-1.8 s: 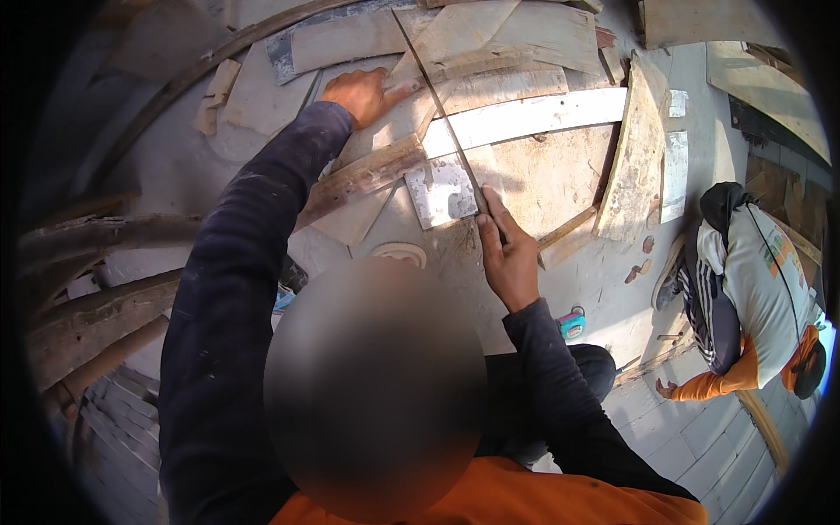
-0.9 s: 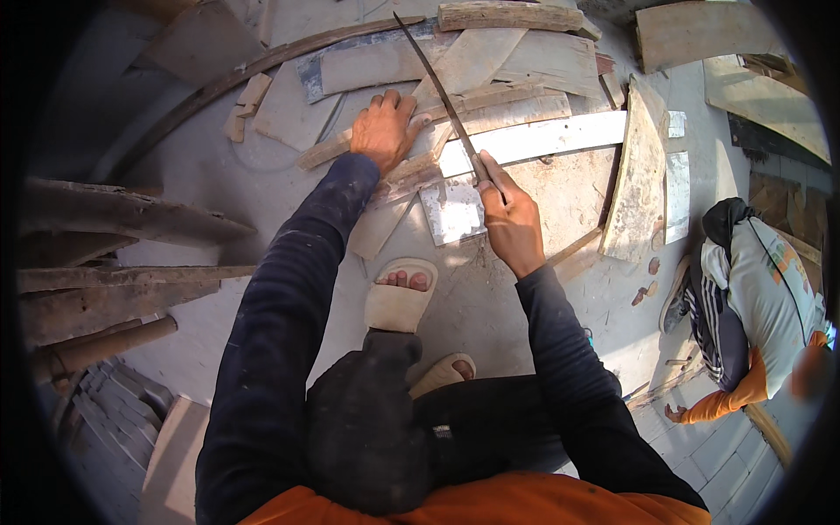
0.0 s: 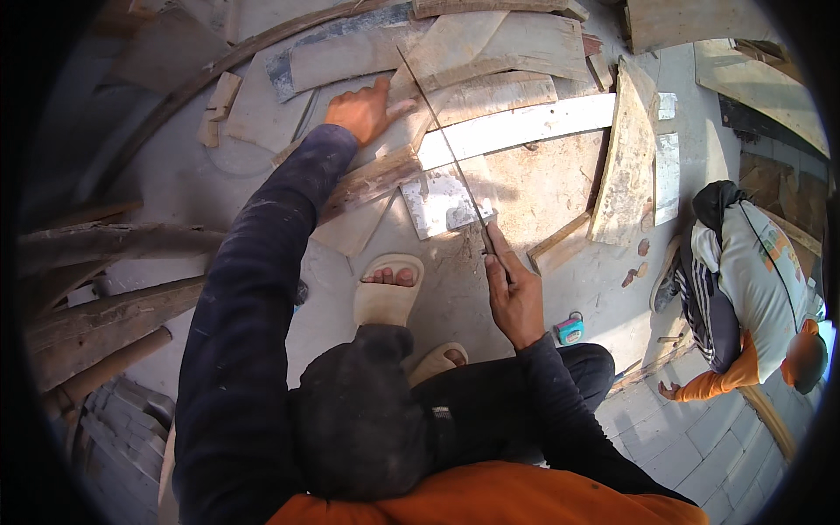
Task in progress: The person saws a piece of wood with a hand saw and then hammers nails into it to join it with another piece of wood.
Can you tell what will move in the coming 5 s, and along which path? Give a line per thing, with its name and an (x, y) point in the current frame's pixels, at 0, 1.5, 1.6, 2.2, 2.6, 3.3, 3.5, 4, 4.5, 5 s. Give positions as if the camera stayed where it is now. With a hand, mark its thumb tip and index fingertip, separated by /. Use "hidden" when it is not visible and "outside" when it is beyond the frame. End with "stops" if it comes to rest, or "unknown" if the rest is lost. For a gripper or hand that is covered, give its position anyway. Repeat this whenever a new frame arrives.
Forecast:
hand saw: (454, 157) (445, 132) (472, 181) (443, 142) (431, 108) (444, 139) (438, 123) (461, 167) (432, 110) (428, 104)
narrow grey-brown wooden stick: (398, 94) (396, 92) (395, 92) (395, 87) (395, 87) (396, 90) (392, 85) (391, 86) (391, 83) (386, 82)
left hand: (411, 106)/(379, 89) (408, 100)/(377, 80) (409, 101)/(378, 81) (408, 101)/(379, 79) (408, 102)/(379, 81) (407, 102)/(377, 83) (402, 97)/(370, 80) (400, 99)/(375, 81) (402, 96)/(373, 77) (402, 88)/(371, 74)
right hand: (483, 237)/(485, 205) (482, 222)/(483, 195) (495, 248)/(496, 220) (478, 228)/(481, 201) (471, 200)/(472, 175) (477, 220)/(481, 192) (477, 213)/(480, 185) (489, 230)/(493, 201) (478, 209)/(482, 183) (472, 202)/(475, 177)

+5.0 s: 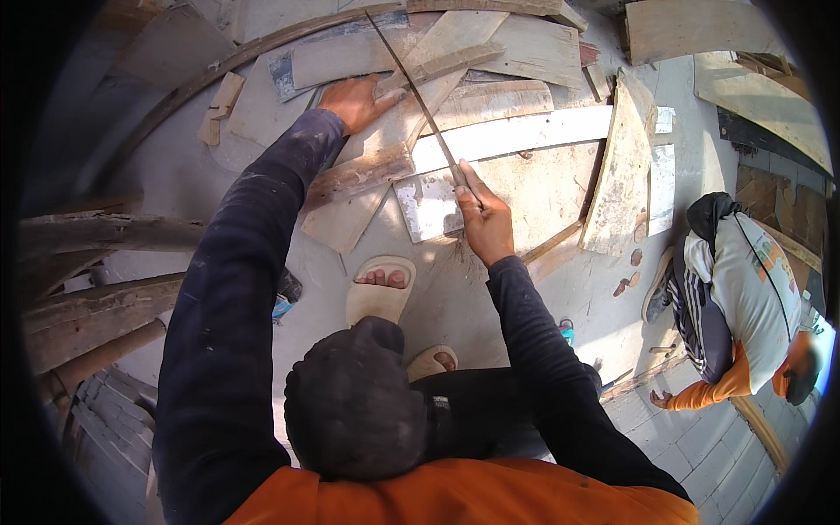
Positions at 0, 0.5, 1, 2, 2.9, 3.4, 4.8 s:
hand saw: (425, 110) (450, 162) (523, 159) (607, 359) hidden hidden (590, 376)
narrow grey-brown wooden stick: (386, 87) (383, 87) (375, 90) (351, 74) (344, 299) (312, 337) (282, 312)
reddish-brown wooden batten: (357, 175) (357, 175) (357, 175) (357, 175) (330, 191) (432, 265) (433, 275)
black and blue nail bag: (286, 294) (286, 294) (286, 294) (286, 294) (286, 294) (286, 294) (296, 279)
left hand: (401, 93)/(372, 78) (399, 92)/(374, 80) (393, 95)/(365, 83) (363, 88)/(346, 58) (358, 313)/(351, 284) (339, 331)/(324, 311) (300, 324)/(295, 294)
right hand: (465, 207)/(469, 183) (475, 238)/(480, 214) (557, 257)/(561, 236) (575, 367)/(585, 370) (385, 188)/(372, 144) (477, 279)/(488, 258) (283, 285)/(307, 242)

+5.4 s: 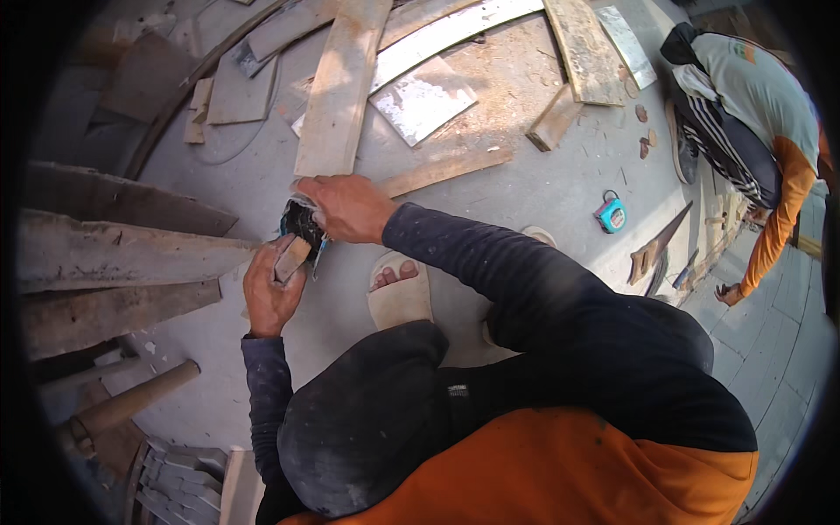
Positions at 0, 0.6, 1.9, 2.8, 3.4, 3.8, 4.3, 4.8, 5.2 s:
narrow grey-brown wooden stick: (287, 264) (292, 252) (292, 256) (287, 251) (286, 250) (286, 253) (266, 255) (251, 271) (231, 269)
black and blue nail bag: (303, 230) (316, 222) (323, 224) (318, 230) (314, 230) (305, 227) (286, 230) stops
bunch of nails: hidden hidden hidden hidden hidden hidden (302, 184) (517, 188) (529, 197)
left hand: (296, 266)/(288, 241) (294, 231)/(279, 225) (294, 230)/(284, 222) (286, 230)/(275, 222) (284, 227)/(272, 217) (285, 228)/(273, 218) (273, 241)/(263, 233) (259, 246)/(247, 238) (240, 241)/(228, 233)
right hand: (318, 215)/(303, 194) (328, 222)/(328, 219) (330, 232)/(336, 228) (321, 235)/(326, 229) (318, 232)/(321, 226) (311, 230)/(315, 223) (335, 165)/(334, 168) (521, 182)/(516, 185) (534, 203)/(527, 199)

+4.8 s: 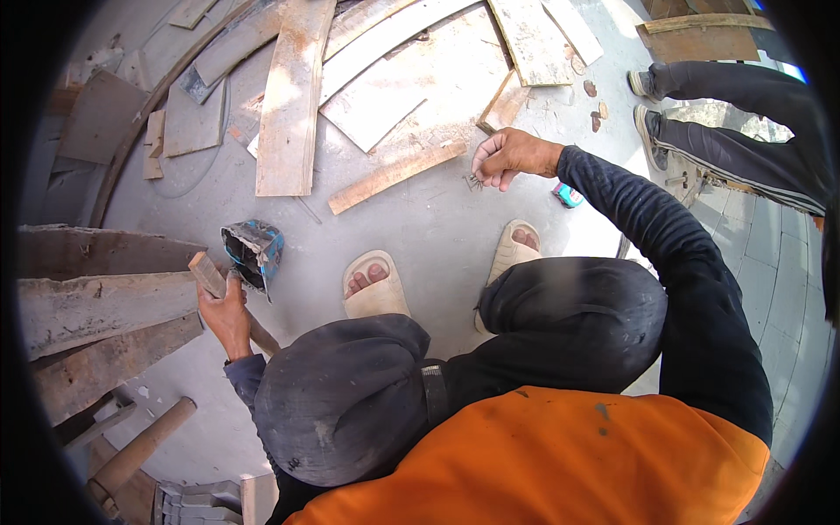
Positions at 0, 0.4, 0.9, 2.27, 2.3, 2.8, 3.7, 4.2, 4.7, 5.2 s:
narrow grey-brown wooden stick: (228, 299) (209, 301) (362, 121) (528, 128) (525, 126) (521, 126) (445, 95) (406, 165) (398, 175) (316, 218)
wooden-handled hammer: hidden hidden hidden hidden hidden (668, 211) (631, 223) (600, 235) (581, 231) (574, 241)
left hand: (232, 273)/(219, 267) (213, 271)/(200, 266) (381, 126)/(361, 110) (544, 142)/(555, 108) (546, 141)/(556, 108) (548, 140)/(557, 109) (504, 104)/(465, 78) (423, 168)/(408, 143) (436, 169)/(428, 139) (335, 225)/(302, 190)
right hand: (477, 173)/(473, 175) (492, 189)/(485, 186) (523, 202)/(523, 210) (655, 197)/(654, 194) (655, 195)/(655, 192) (661, 209)/(664, 214) (656, 268)/(649, 259) (591, 269)/(582, 269) (577, 267)/(575, 268) (561, 148)/(554, 131)

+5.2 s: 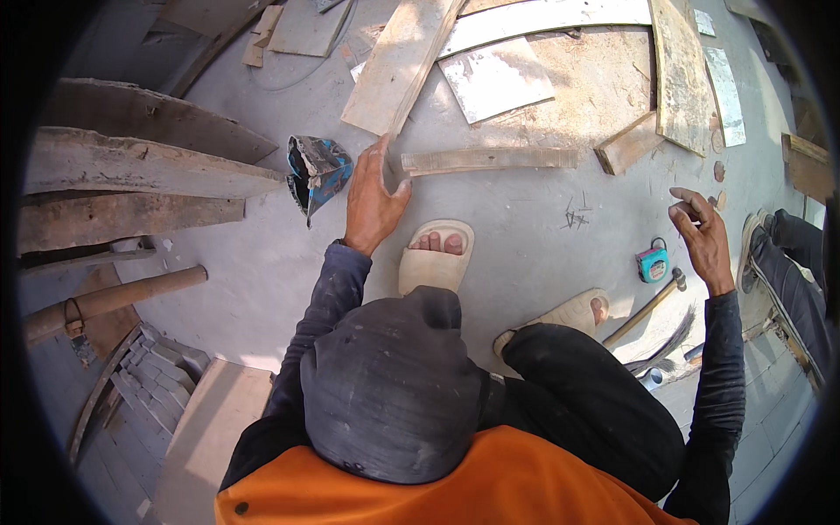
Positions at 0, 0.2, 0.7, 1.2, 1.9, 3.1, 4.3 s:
narrow grey-brown wooden stick: (392, 165) (403, 172) (410, 177) (407, 181) (489, 170) (499, 168) (494, 148)
left hand: (408, 180)/(390, 132) (415, 183)/(404, 143) (421, 182)/(414, 150) (417, 180)/(412, 158) (406, 183)/(403, 161) (434, 186)/(437, 150) (417, 147)/(423, 138)
right hand: (666, 218)/(667, 196) (602, 177)/(601, 134) (578, 173)/(591, 147) (580, 168)/(587, 171) (570, 176)/(576, 171) (574, 174)/(575, 159) (576, 156)/(578, 161)

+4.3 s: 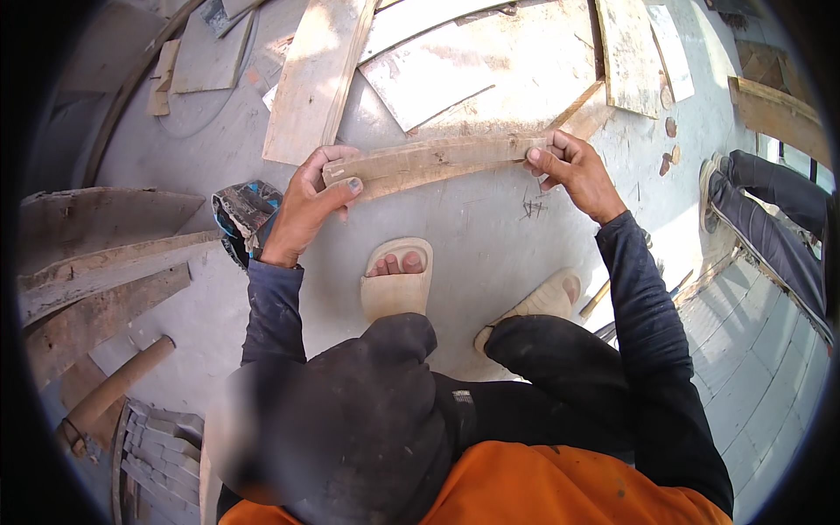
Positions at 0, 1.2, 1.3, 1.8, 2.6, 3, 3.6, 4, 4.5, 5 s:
narrow grey-brown wooden stick: (437, 156) (444, 180) (443, 177) (436, 180) (441, 173) (440, 174) (441, 173) (442, 178) (440, 175) (462, 160)
reddish-brown wooden batten: (427, 177) (440, 162) (438, 161) (431, 162) (433, 158) (433, 159) (433, 160) (435, 162) (435, 161) (462, 146)
left hand: (353, 173)/(356, 159) (359, 223)/(348, 192) (362, 223)/(347, 192) (366, 221)/(351, 192) (367, 212)/(354, 192) (372, 214)/(360, 198) (372, 214)/(354, 189) (366, 220)/(355, 192) (365, 218)/(353, 191) (450, 188)/(456, 151)

